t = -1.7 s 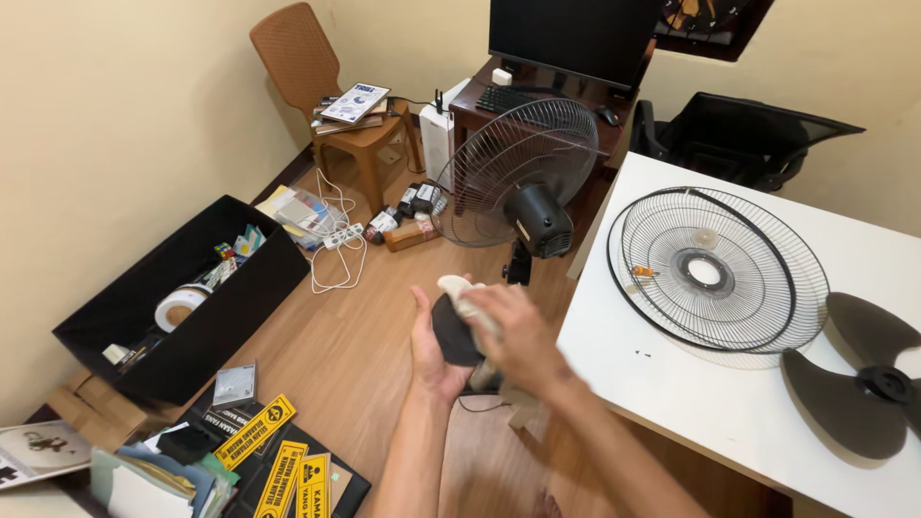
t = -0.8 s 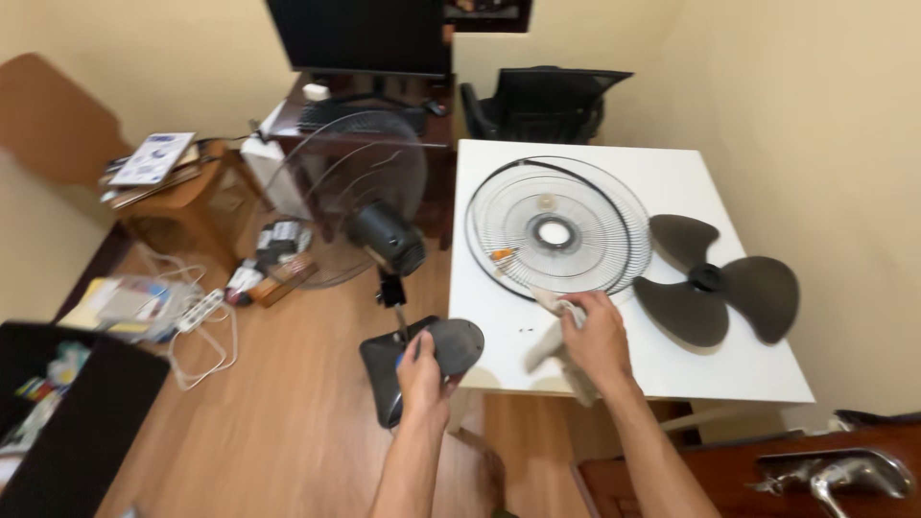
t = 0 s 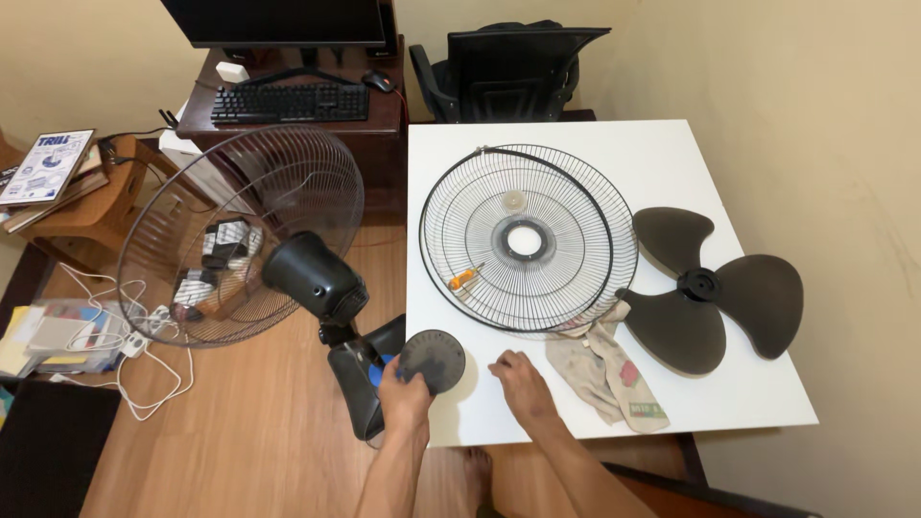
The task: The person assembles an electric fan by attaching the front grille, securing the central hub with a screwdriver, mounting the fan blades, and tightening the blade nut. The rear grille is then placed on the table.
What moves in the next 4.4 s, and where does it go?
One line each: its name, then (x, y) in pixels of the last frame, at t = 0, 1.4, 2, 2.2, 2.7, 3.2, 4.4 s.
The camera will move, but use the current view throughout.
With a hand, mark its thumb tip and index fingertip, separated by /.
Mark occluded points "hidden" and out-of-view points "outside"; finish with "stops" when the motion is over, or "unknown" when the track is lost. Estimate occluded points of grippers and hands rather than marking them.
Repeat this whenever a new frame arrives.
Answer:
round dark hub cap: (432, 361) (465, 317) (509, 261) (518, 239) stops
round wire front fan grille: (528, 239) (523, 231) (527, 215) (523, 215) (524, 223) stops
black grille clamp ring: (517, 240) (513, 234) (520, 207) (519, 206) (517, 213) (518, 211) (517, 205)
left hand: (423, 373)/(411, 352) (460, 326)/(448, 323) (507, 276)/(493, 264) (502, 279)/(490, 263) (428, 265)/(431, 268) (441, 253)/(416, 243) (425, 218)/(425, 214)
right hand: (502, 378)/(492, 370) (569, 311)/(555, 324) (581, 290)/(570, 306) (578, 292)/(576, 307) (570, 310)/(560, 323) (613, 257)/(618, 272) (631, 234)/(634, 254)

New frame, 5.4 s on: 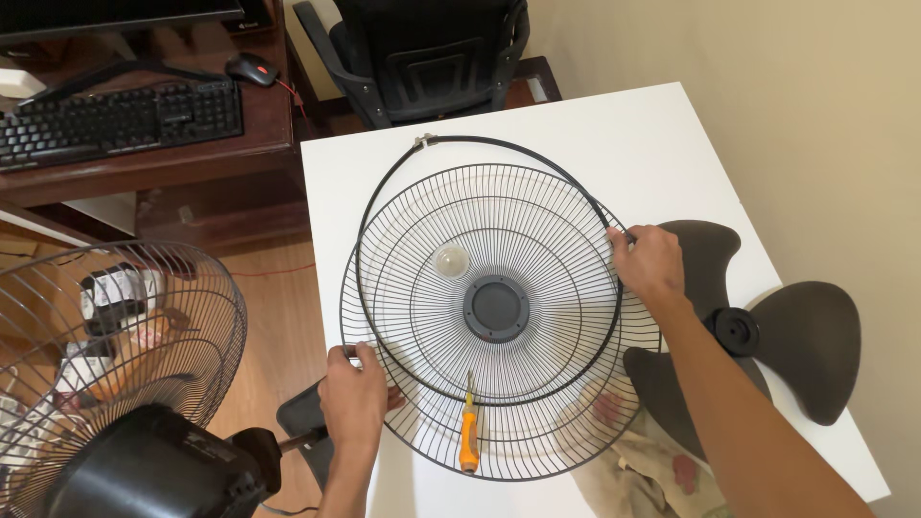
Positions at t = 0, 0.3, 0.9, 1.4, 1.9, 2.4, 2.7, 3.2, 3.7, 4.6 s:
translucent round plastic nut: (450, 260) (445, 258) (444, 264) (446, 278) stops
left hand: (363, 345)/(367, 356) (358, 349)/(365, 360) (363, 363)/(373, 377) (381, 387)/(389, 402) (378, 388)/(384, 399) (375, 377)/(381, 390) (370, 368)/(376, 380) (375, 371)/(380, 383) (375, 370)/(378, 381) (371, 364)/(376, 376)
right hand: (611, 231)/(627, 245) (601, 221)/(619, 237) (595, 219)/(614, 231) (591, 215)/(610, 227) (590, 205)/(609, 216) (586, 208)/(605, 213) (585, 208)/(605, 217) (585, 210)/(604, 214) (593, 211)/(611, 217) (590, 213)/(612, 218)

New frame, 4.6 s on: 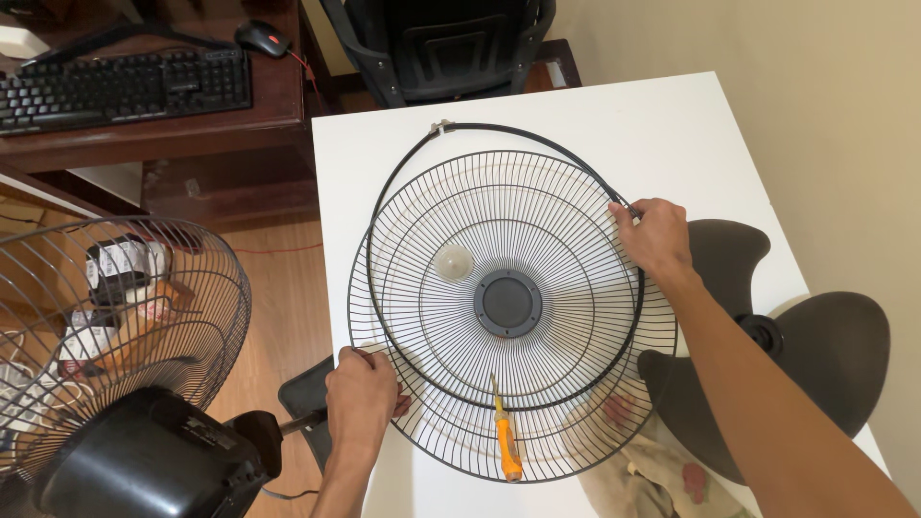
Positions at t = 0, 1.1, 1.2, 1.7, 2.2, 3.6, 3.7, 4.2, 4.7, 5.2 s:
left hand: (375, 354)/(380, 367) (438, 363)/(422, 334) (483, 359)/(478, 337) (529, 348)/(534, 325) (533, 341)/(532, 313) (531, 345)/(530, 312) (532, 344)/(530, 312) (532, 345)/(531, 312) (438, 363)/(447, 322) (477, 314)/(489, 307)
right hand: (610, 206)/(633, 213) (572, 266)/(559, 256) (562, 280)/(551, 270) (557, 296)/(553, 288) (544, 286)/(541, 270) (540, 288)/(538, 276) (539, 287)/(537, 277) (554, 276)/(548, 262) (522, 301)/(531, 281) (511, 309)/(514, 295)

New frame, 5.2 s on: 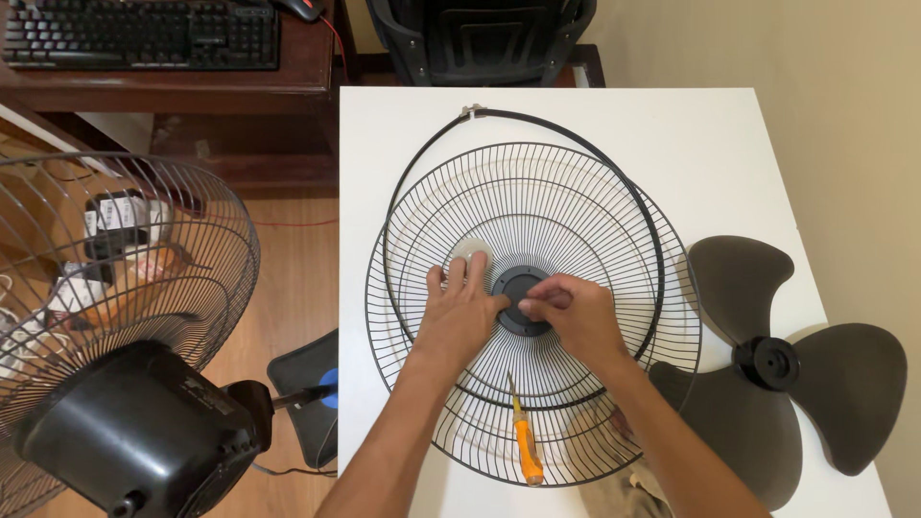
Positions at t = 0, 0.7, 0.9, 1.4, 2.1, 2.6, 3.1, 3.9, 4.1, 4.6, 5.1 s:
orange-handled screwdriver: (525, 437) (525, 437) (525, 437) (525, 437) (525, 437) (525, 437) (525, 437) (525, 437) (525, 437) (592, 392) (624, 315)
left hand: (492, 308)/(504, 303) (462, 317)/(484, 286) (453, 322)/(467, 289) (378, 339)/(344, 298) (376, 358)/(345, 304) (380, 358)/(346, 302) (381, 361)/(346, 306) (375, 360)/(339, 307) (376, 355)/(343, 307) (505, 326)/(505, 298) (545, 287)/(556, 275)
right hand: (526, 307)/(530, 294) (513, 312)/(511, 301) (507, 310)/(505, 298) (508, 317)/(501, 306) (507, 312)/(501, 304) (504, 310)/(498, 308) (503, 321)/(498, 313) (487, 316)/(502, 311) (510, 347)/(537, 335) (570, 372)/(569, 364) (606, 310)/(611, 300)

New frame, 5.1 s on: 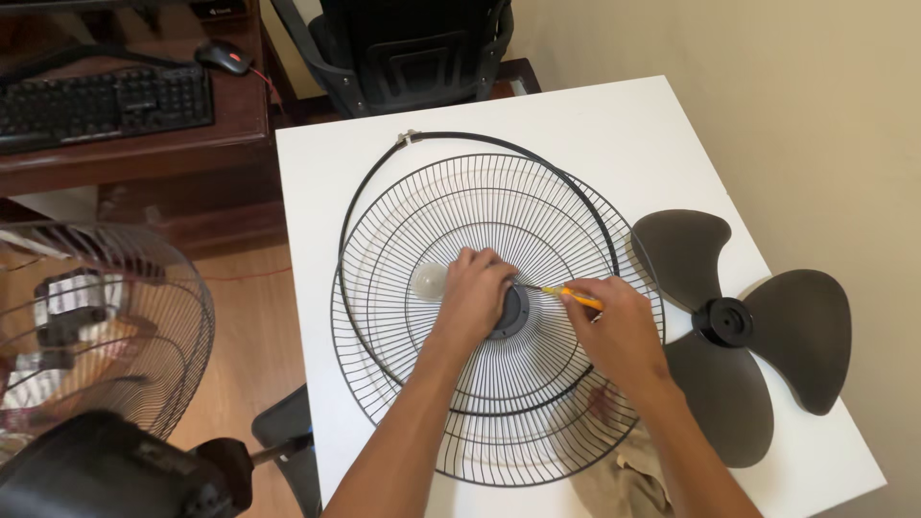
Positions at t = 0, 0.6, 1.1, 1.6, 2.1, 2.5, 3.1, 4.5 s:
orange-handled screwdriver: (571, 295) (571, 285) (568, 284) (566, 284) (574, 277) (567, 254) (606, 237) (542, 250)
left hand: (506, 286)/(515, 273) (509, 279)/(524, 277) (508, 279)/(521, 277) (506, 279)/(519, 277) (500, 282)/(509, 270) (497, 297)/(496, 298) (493, 300)/(497, 310) (486, 300)/(492, 309)
right hand: (563, 297)/(567, 287) (565, 291)/(566, 276) (562, 289)/(562, 274) (559, 289)/(558, 274) (570, 278)/(579, 274) (562, 256)/(568, 273) (576, 245)/(579, 256) (529, 267)/(548, 267)

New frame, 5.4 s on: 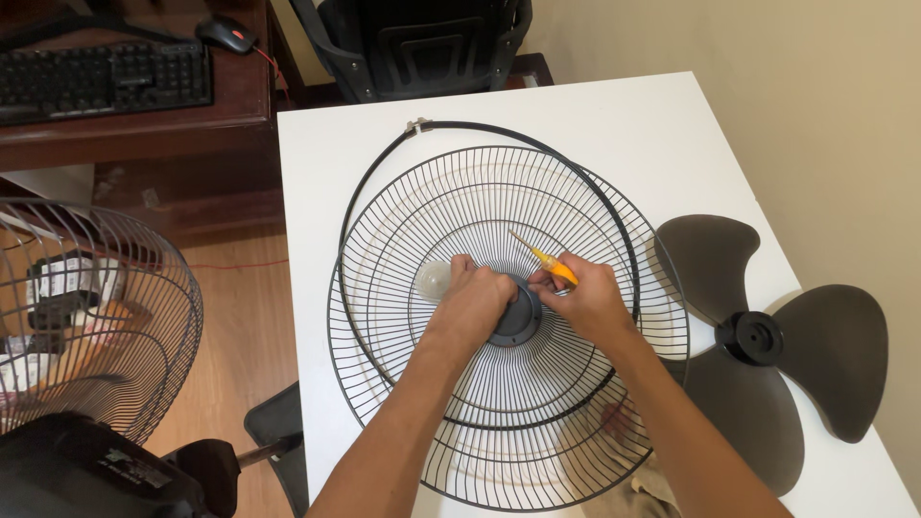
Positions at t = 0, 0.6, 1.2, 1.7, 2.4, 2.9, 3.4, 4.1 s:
orange-handled screwdriver: (553, 265) (530, 276) (592, 258) (596, 284) (576, 278) (576, 278) (569, 275) (562, 269)
left hand: (499, 301)/(500, 312) (501, 295)/(501, 305) (501, 302)/(504, 301) (523, 279)/(528, 276) (518, 276)/(527, 281) stops
right hand: (534, 289)/(551, 286) (527, 295)/(539, 282) (588, 256)/(598, 285) (590, 288)/(591, 270) (582, 289)/(576, 274) (580, 288)/(575, 271) (576, 283)/(572, 269) (563, 277)/(570, 265)

